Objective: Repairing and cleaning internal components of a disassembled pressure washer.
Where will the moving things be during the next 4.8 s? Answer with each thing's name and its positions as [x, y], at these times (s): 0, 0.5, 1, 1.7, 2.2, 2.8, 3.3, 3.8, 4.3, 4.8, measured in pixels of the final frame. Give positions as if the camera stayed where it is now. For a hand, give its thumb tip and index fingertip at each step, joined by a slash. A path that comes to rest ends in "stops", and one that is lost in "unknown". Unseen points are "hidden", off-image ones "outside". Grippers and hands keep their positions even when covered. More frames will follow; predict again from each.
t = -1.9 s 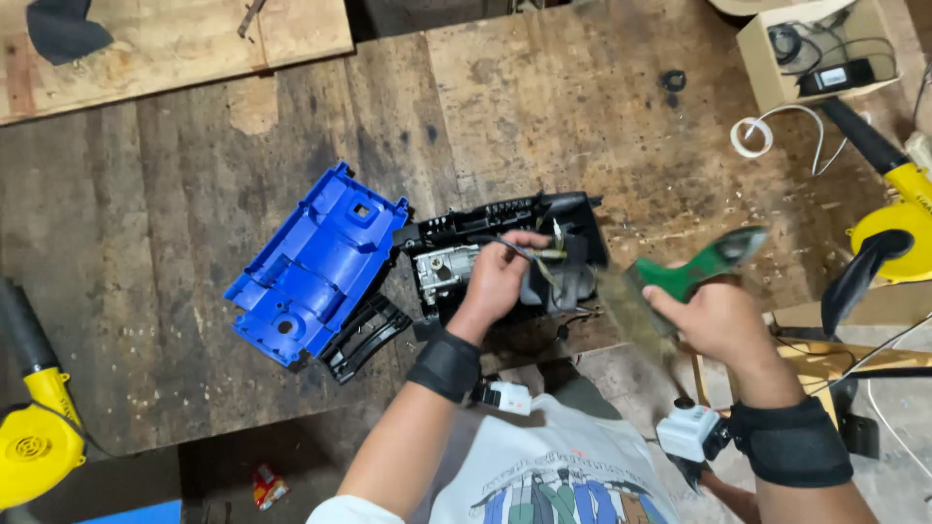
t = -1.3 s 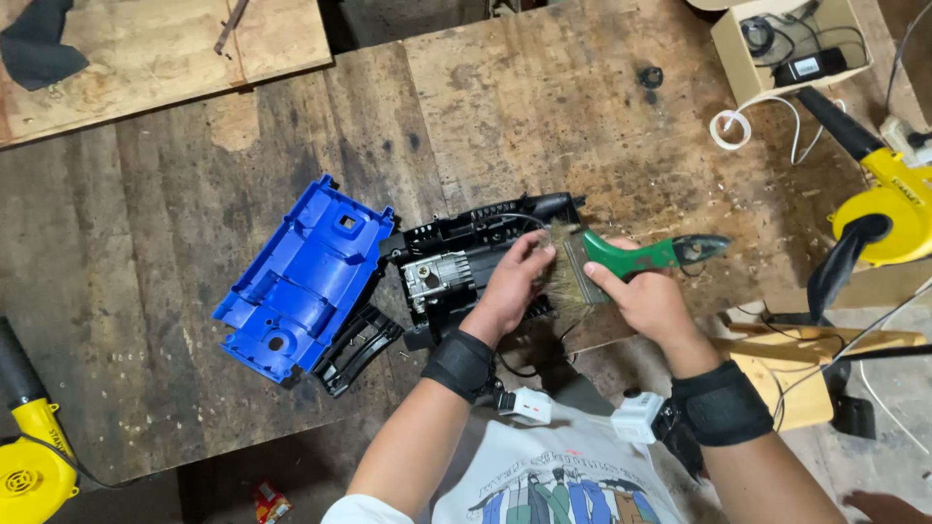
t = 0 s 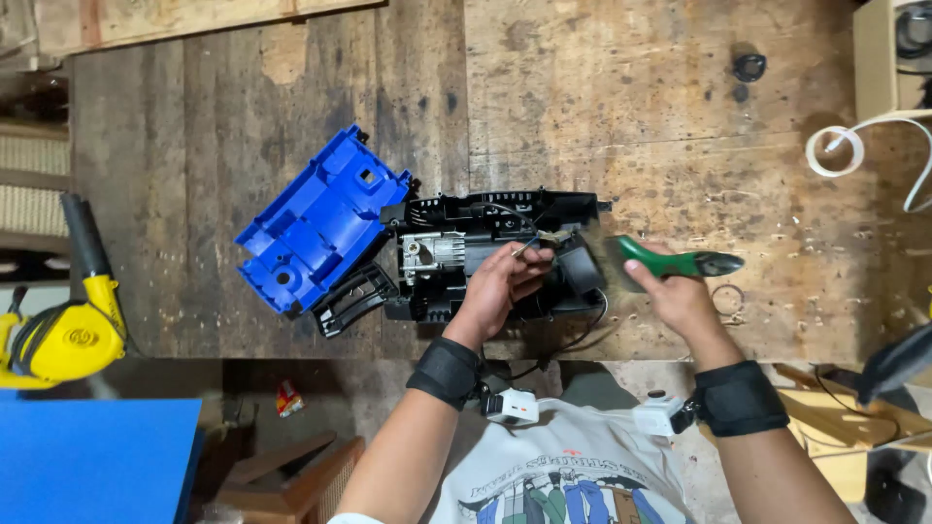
green-handled paintbrush: [652, 263] [647, 255] [643, 247] [688, 248] [664, 236] [622, 273] [630, 277] [646, 253] [667, 263] [621, 291]
black switch box with wires: [574, 271] [518, 282] [509, 290] [525, 305] [486, 306] [514, 295] [524, 300] [525, 279] [538, 259] [520, 242]
left hand: [520, 264]/[530, 260] [501, 270]/[495, 254] [484, 277]/[483, 263] [498, 278]/[501, 272] [461, 287]/[467, 280] [482, 266]/[513, 260] [480, 269]/[514, 259] [491, 255]/[521, 244] [505, 236]/[530, 228] [487, 224]/[519, 221]
right hand: [632, 263]/[637, 245] [633, 262]/[623, 243] [625, 256]/[616, 229] [664, 262]/[651, 233] [643, 251]/[631, 228] [597, 284]/[588, 253] [603, 283]/[593, 256] [602, 258]/[600, 207] [614, 276]/[602, 239] [585, 309]/[571, 256]

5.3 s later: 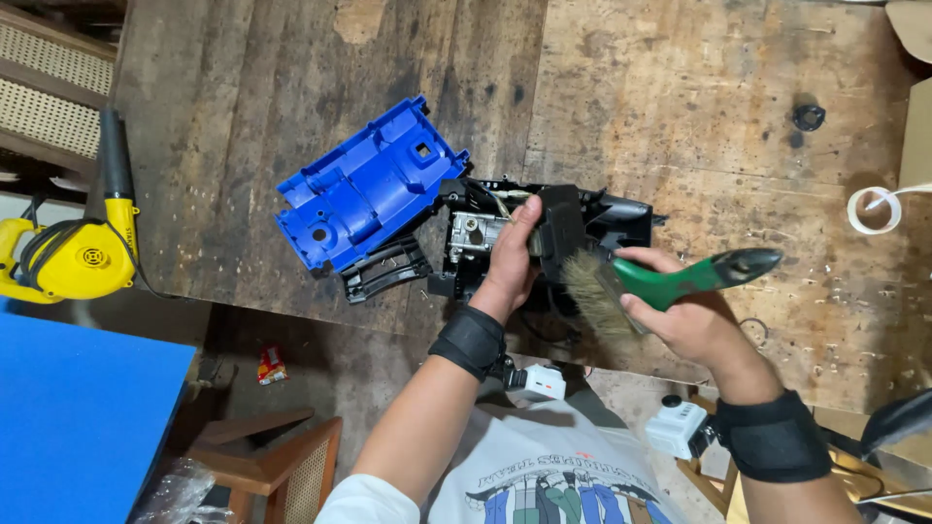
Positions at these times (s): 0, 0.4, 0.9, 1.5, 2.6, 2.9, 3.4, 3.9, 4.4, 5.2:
green-handled paintbrush: [658, 287] [665, 279] [673, 283] [682, 269] [706, 265] [706, 264] [713, 256] [741, 238] [679, 286] [685, 269]
black switch box with wires: [561, 227] [570, 245] [570, 267] [592, 267] [597, 266] [588, 250] [599, 264] [607, 259] [581, 216] [592, 219]
left hand: [531, 202]/[555, 203] [548, 213]/[575, 215] [546, 226]/[573, 232] [581, 230]/[585, 224] [584, 230]/[593, 227] [570, 217]/[577, 214] [589, 223]/[585, 214] [598, 224]/[599, 216] [558, 202]/[568, 203] [569, 205]/[576, 203]
right hand: [622, 299]/[622, 253] [630, 287]/[638, 253] [660, 282]/[644, 254] [638, 281]/[647, 245] [655, 252]/[689, 212] [661, 265]/[679, 223] [658, 243]/[688, 201] [680, 225]/[716, 182] [633, 291]/[645, 247] [636, 269]/[654, 226]

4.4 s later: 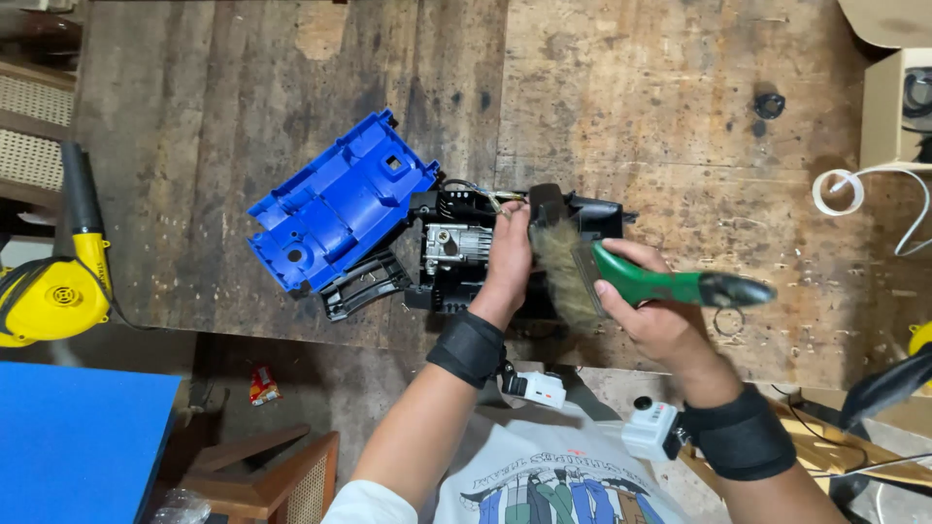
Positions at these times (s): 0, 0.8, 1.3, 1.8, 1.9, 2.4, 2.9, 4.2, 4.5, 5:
green-handled paintbrush: [641, 282] [644, 266] [682, 277] [718, 264] [711, 252] [682, 278] [667, 264] [691, 293] [664, 261] [654, 264]
black switch box with wires: [548, 218] [558, 221] [560, 263] [562, 261] [563, 259] [559, 237] [548, 233] [560, 243] stops
left hand: [524, 207]/[534, 207] [534, 209]/[542, 206] [535, 230]/[557, 223] [530, 229]/[551, 226] [538, 230]/[559, 226] [526, 216]/[548, 206] [517, 216]/[536, 204] [529, 221]/[545, 215] [547, 221]/[554, 215] [542, 215]/[540, 209]
right hand: [598, 290]/[606, 246] [598, 269]/[612, 225] [642, 277]/[649, 244] [670, 266]/[691, 229] [657, 244]/[696, 201] [641, 287]/[651, 247] [628, 265]/[645, 232] [662, 300]/[672, 264] [622, 267]/[634, 242] [611, 262]/[637, 224]

